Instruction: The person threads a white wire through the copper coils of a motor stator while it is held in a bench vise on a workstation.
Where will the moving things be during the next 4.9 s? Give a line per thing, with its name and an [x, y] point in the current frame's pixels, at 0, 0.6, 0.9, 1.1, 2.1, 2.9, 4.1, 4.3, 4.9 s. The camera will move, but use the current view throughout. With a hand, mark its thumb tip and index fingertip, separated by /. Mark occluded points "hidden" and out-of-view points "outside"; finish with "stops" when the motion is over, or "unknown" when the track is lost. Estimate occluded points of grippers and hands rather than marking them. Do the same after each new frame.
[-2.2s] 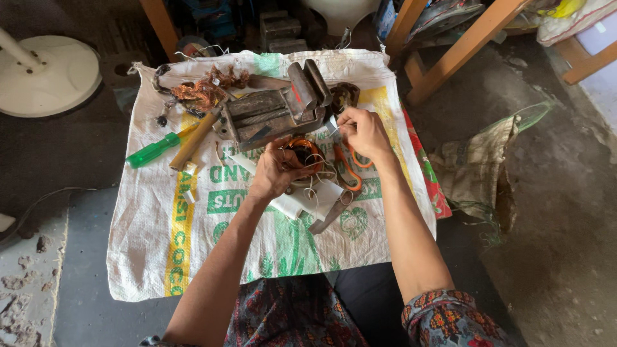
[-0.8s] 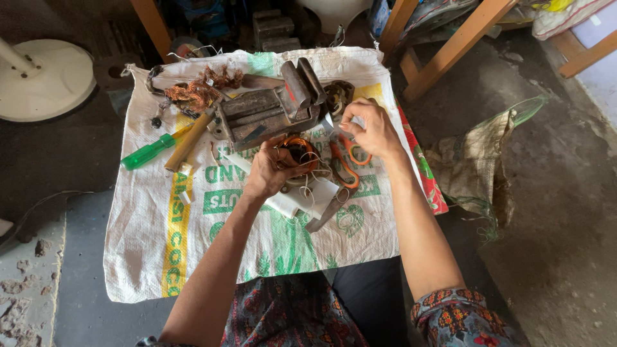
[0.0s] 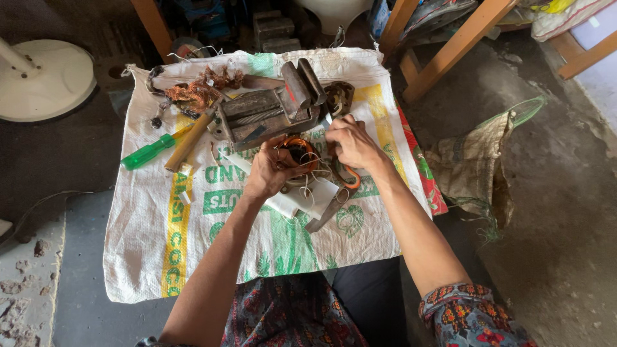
white wire: [313, 167] [313, 165] [314, 163] [313, 163] [331, 143] [333, 162] [321, 156] [334, 150] [355, 152]
right hand: [344, 154]/[328, 143] [340, 146]/[337, 141] [339, 137]/[339, 132] [352, 137]/[343, 120] [360, 130]/[363, 124] [355, 138]/[345, 123] [330, 157]/[333, 157] [353, 149]/[357, 149] [403, 118]/[403, 118]

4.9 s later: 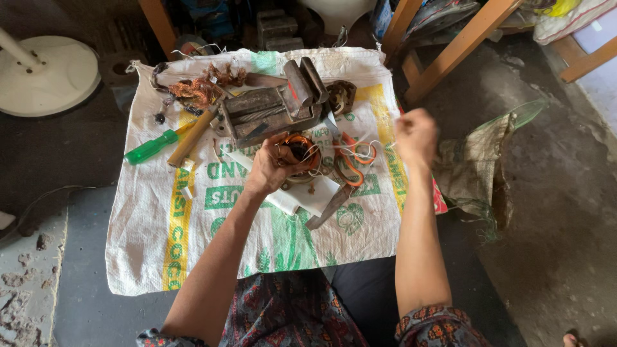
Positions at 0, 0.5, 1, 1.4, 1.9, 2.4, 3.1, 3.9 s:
white wire: [355, 149] [316, 151] [318, 149] [338, 147] [357, 138] [348, 153] [317, 153] [331, 153]
right hand: [402, 116]/[402, 116] [329, 153]/[331, 127] [330, 145]/[333, 133] [363, 145]/[365, 136] [422, 118]/[427, 107] [375, 137]/[385, 120] [330, 158]/[334, 155] [348, 154]/[348, 150]

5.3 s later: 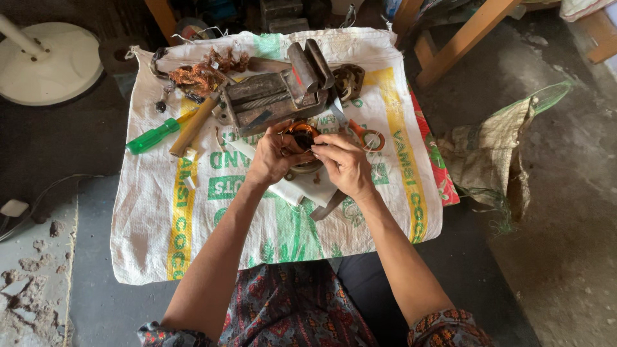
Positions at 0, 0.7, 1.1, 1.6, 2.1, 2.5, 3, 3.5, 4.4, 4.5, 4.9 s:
right hand: [318, 153]/[313, 147] [319, 165]/[326, 146] [320, 159]/[329, 157] [305, 138]/[320, 135] [295, 126]/[308, 127] [297, 132]/[311, 126] [303, 133]/[319, 128] [306, 118]/[311, 130] [326, 134]/[337, 143] [325, 127]/[336, 136] [301, 106]/[318, 113]

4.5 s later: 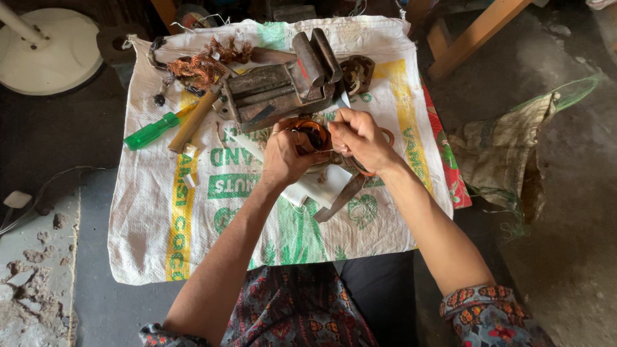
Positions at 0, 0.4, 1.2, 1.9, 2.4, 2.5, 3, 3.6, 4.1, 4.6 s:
white wire: [328, 150] [320, 138] [307, 137] [322, 152] [322, 137] [321, 138] [318, 146] [313, 156] [310, 161] [313, 156]
left hand: [325, 159]/[309, 144] [322, 159]/[312, 151] [317, 152]/[305, 137] [325, 160]/[312, 146] [322, 159]/[315, 149] [322, 159]/[316, 148] [320, 158]/[312, 147] [317, 161]/[316, 141] [305, 171]/[303, 160] [306, 164]/[303, 159]
right hand: [331, 125]/[343, 135] [306, 102]/[324, 110] [305, 135]/[330, 141] [329, 137]/[343, 146] [310, 100]/[326, 107] [306, 98]/[321, 105] [334, 144]/[320, 136] [322, 157]/[319, 147] [313, 167]/[315, 152] [318, 168]/[315, 146]

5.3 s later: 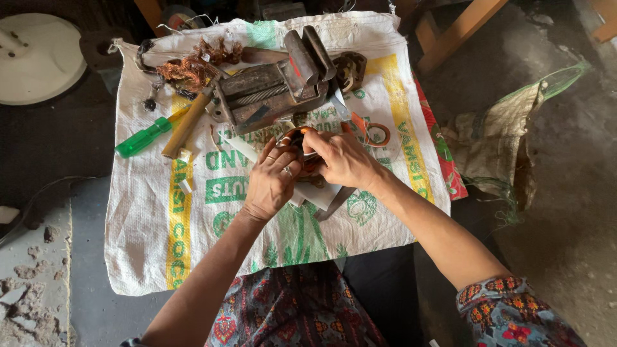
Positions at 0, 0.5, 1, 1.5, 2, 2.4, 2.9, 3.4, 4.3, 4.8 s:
white wire: [309, 155] [312, 155] [313, 155] [311, 159] [311, 159] [305, 163] [311, 158] [309, 154] [311, 168] [313, 152]
left hand: [293, 167]/[299, 164] [299, 168]/[301, 161] [301, 165]/[303, 161] [303, 165]/[302, 163] [301, 159]/[297, 161] [295, 159]/[299, 160] [299, 164]/[297, 160] [301, 161]/[301, 157] [295, 161]/[295, 158] [306, 164]/[303, 158]
right hand: [317, 162]/[311, 147] [322, 157]/[311, 145] [327, 156]/[315, 148] [315, 165]/[314, 146] [328, 159]/[330, 158] [317, 165]/[325, 171] [319, 150]/[323, 154] [321, 145]/[319, 142] [317, 174]/[324, 181] [323, 146]/[321, 143]

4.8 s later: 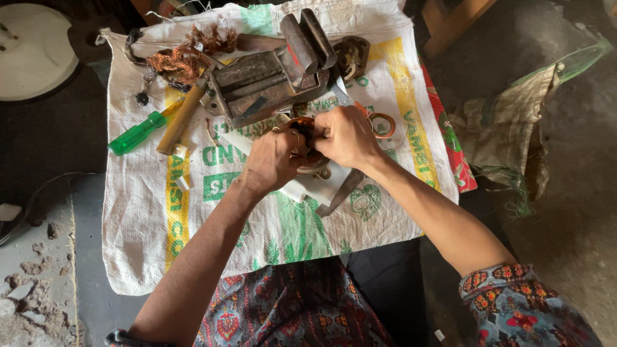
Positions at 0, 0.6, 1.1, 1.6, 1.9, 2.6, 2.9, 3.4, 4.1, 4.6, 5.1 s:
white wire: [310, 147] [308, 146] [305, 155] [307, 162] [308, 156] [310, 143] [309, 142] [317, 136] [314, 140] stops
left hand: [304, 159]/[300, 152] [305, 156]/[300, 146] [309, 161]/[301, 149] [299, 156]/[302, 147] [311, 155]/[304, 150] [312, 153]/[304, 152] [315, 153]/[304, 145] [309, 149]/[308, 148] [306, 142]/[306, 144] [311, 151]/[302, 148] [314, 150]/[303, 147]
right hand: [320, 140]/[318, 137] [319, 140]/[321, 137] [321, 154]/[316, 157] [319, 173]/[319, 179] [321, 154]/[322, 155] [317, 141]/[321, 137] [310, 138]/[319, 130] [321, 114]/[323, 105] [319, 182]/[319, 161] [304, 188]/[312, 163] [297, 196]/[317, 161]

